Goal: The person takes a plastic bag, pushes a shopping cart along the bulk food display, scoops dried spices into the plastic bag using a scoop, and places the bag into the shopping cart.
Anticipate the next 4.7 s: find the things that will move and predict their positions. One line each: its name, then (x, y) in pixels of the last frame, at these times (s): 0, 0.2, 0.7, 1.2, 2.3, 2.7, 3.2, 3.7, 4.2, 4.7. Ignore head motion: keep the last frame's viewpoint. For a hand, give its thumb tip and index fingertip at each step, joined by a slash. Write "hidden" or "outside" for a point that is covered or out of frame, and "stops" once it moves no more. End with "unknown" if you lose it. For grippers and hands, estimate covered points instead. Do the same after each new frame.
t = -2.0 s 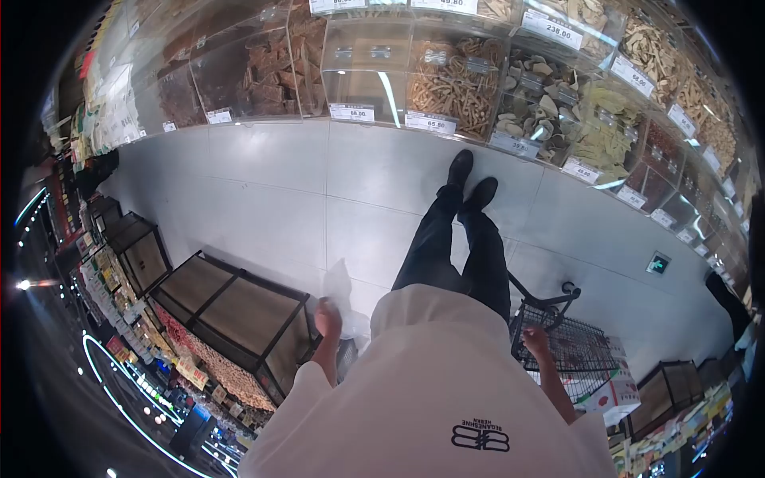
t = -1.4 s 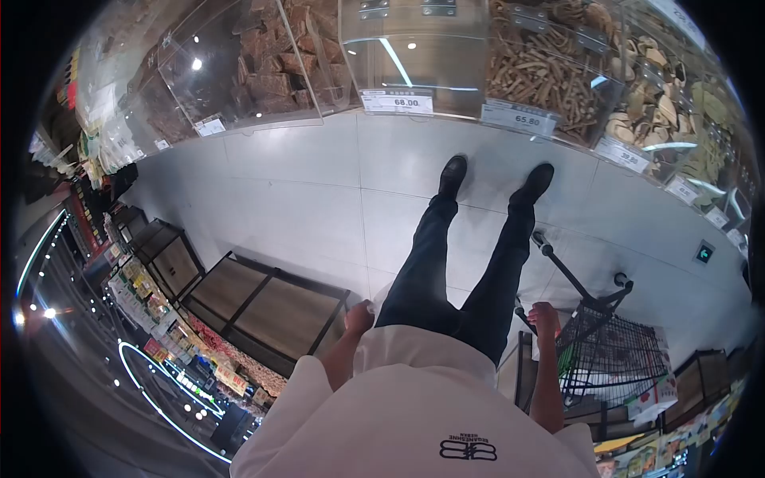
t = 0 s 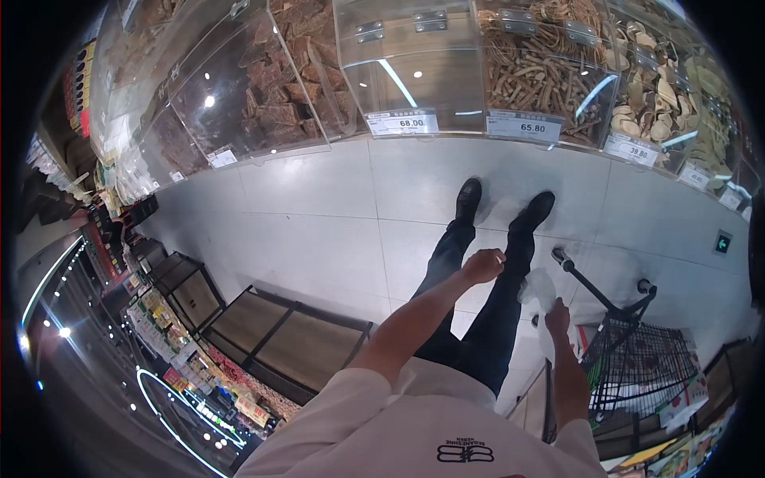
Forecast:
clear plastic bag: (540, 304) (548, 309) (551, 306) (577, 307) (615, 349) hidden hidden hidden hidden hidden
wire shopping cart with green handle: (631, 356) (631, 356) (631, 356) (631, 356) (631, 356) (631, 356) (640, 368) (641, 367) (648, 372) (652, 372)
left hand: (500, 266)/(502, 259) (457, 251)/(458, 245) (467, 227)/(467, 222) (604, 293)/(603, 288) (549, 236)/(547, 229) (546, 235)/(541, 229) (543, 234)/(540, 228) (649, 227)/(639, 204) (709, 224)/(700, 192) (647, 238)/(644, 208)
right hand: (553, 308)/(555, 304) (542, 333)/(552, 323) (532, 340)/(540, 334) (565, 322)/(572, 320) (608, 377)/(604, 378) (649, 406)/(645, 397) (651, 377)/(653, 390) stops

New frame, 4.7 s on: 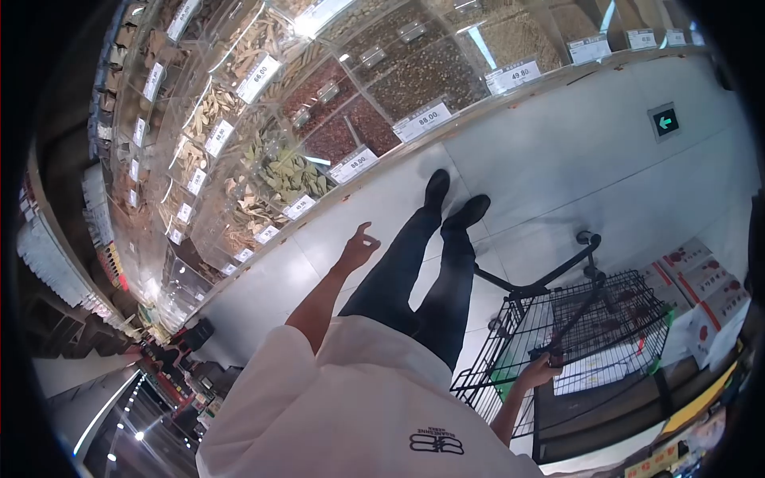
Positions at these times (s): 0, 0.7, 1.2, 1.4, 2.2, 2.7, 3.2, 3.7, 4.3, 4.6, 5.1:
wire shopping cart with green handle: (568, 341) (587, 337) (608, 319) (621, 317) (642, 310) (661, 288) (704, 220) (704, 220) (615, 332) (575, 358) (551, 381)
left hand: (379, 243)/(369, 222) (418, 189)/(417, 182) (448, 185)/(442, 180) (487, 178)/(478, 172) (492, 159)/(471, 127) (502, 139)/(478, 134) (543, 203)/(530, 204) (627, 305)/(609, 306) (623, 334)/(599, 346) (595, 369)/(572, 387) (551, 359)/(530, 369)
right hand: (550, 353)/(561, 363) (600, 334)/(602, 347) (599, 338)/(601, 348) (591, 341)/(599, 351) (640, 315)/(643, 327) (639, 308)/(637, 316) (683, 150)/(677, 152) (704, 164)/(701, 166) (674, 95)/(672, 100) (681, 129)/(682, 133) (675, 123)/(672, 125)

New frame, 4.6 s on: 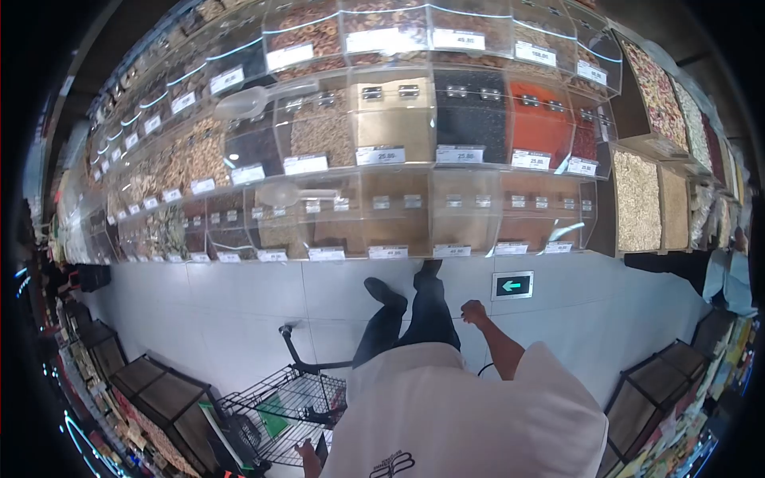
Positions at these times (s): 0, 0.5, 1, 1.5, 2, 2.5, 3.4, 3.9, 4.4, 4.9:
wire shopping cart with green handle: (287, 412) (275, 420) (276, 418) (269, 411) (261, 407) (248, 415) (245, 394) (241, 387) (239, 391) (252, 408)
left hand: (308, 429)/(293, 433) (281, 408)/(271, 409) (278, 407)/(272, 404) (270, 401)/(275, 406) (246, 394)/(251, 396) (251, 388)/(250, 389) (235, 368)/(235, 370) (230, 363)/(231, 365) (235, 375)/(234, 375) (260, 399)/(257, 399)
right hand: (460, 309)/(460, 313) (428, 309)/(429, 309) (421, 314)/(423, 318) (356, 280)/(360, 283) (333, 285)/(340, 285) (276, 285)/(282, 287) (254, 279)/(259, 283) (251, 283)/(257, 285) (254, 280)/(260, 284) (299, 285)/(303, 289)

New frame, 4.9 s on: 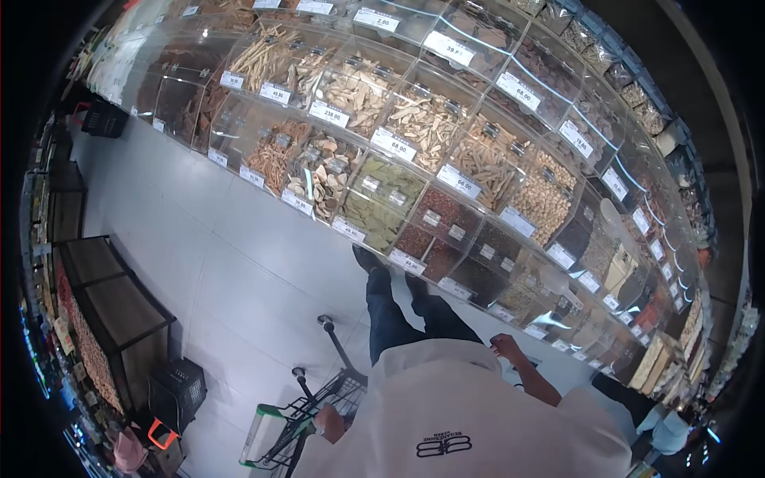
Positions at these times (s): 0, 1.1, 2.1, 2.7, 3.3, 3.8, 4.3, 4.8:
clear plastic bag: hidden hidden (452, 389) (479, 182) (429, 152) (417, 139) (438, 140) (494, 149)
wire shopping cart with green handle: (313, 418) (332, 440) (308, 422) stops
clear bin lid with price tag: (534, 74) (534, 74) (534, 74) (534, 74) (537, 85) (567, 28) (570, 23) (575, 33)
left hand: (338, 414)/(329, 412) (320, 412)/(321, 416) (470, 454)/(471, 442) (487, 288)/(489, 264) (410, 208)/(404, 204) (385, 196)/(387, 184) (412, 205)/(418, 185) (524, 228)/(525, 194)
right hand: (492, 341)/(490, 344) (466, 364)/(469, 360) (448, 386)/(456, 354) (502, 272)/(494, 270) (531, 117)/(539, 106) (595, 39)/(602, 38) (583, 45)/(590, 35) (519, 210)/(515, 194)

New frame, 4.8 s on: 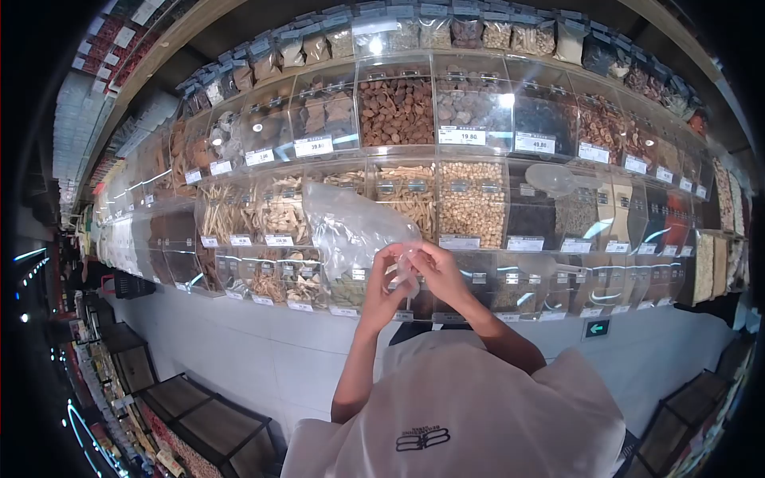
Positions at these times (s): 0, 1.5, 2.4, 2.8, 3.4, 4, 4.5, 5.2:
clear plastic bag: (356, 232) (416, 245) (324, 354) (298, 338) (341, 222) (353, 258) (355, 271) (230, 297)
translucent plastic scoop: (555, 180) (555, 180) (555, 180) (555, 180) (555, 180) (554, 181) (474, 233) (470, 233)
left hand: (414, 277)/(400, 249) (356, 273)/(355, 270) (289, 416)/(279, 411) (379, 333)/(334, 327) (380, 262)/(376, 254) (372, 300)/(369, 296) (379, 313)/(373, 315) (181, 329)/(185, 320)
right hand: (409, 260)/(403, 248) (468, 262)/(459, 260) (382, 270)/(374, 265) (349, 300)/(347, 293) (415, 250)/(413, 237) (578, 195)/(577, 178) (495, 268)/(478, 272) (478, 274)/(470, 269)

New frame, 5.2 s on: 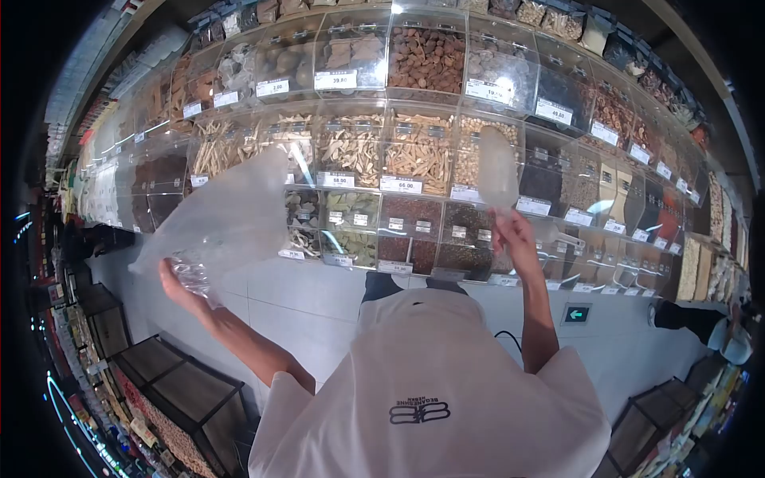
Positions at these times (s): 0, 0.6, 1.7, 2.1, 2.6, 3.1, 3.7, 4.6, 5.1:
clear plastic bag: (225, 227) (245, 162) (317, 147) (299, 120) (301, 151) (290, 163) (298, 153) (299, 179) (313, 140)
translucent plastic scoop: (498, 174) (448, 178) (446, 96) (452, 79) (428, 75) (422, 53) (423, 64) (310, 233) (351, 158)
left hand: (163, 262)/(169, 252) (296, 160)/(289, 156) (290, 135)/(295, 138) (258, 109)/(264, 104) (287, 132)/(290, 128) (287, 148)/(290, 147) (289, 134)/(293, 131) (252, 154)/(255, 138) (300, 129)/(298, 116)
right hand: (501, 218)/(491, 214) (450, 218)/(463, 209) (457, 135)/(468, 123) (478, 83)/(483, 74) (445, 94)/(452, 94) (421, 73)/(438, 79) (439, 94)/(451, 81) (451, 252)/(448, 167) (393, 178)/(372, 148)

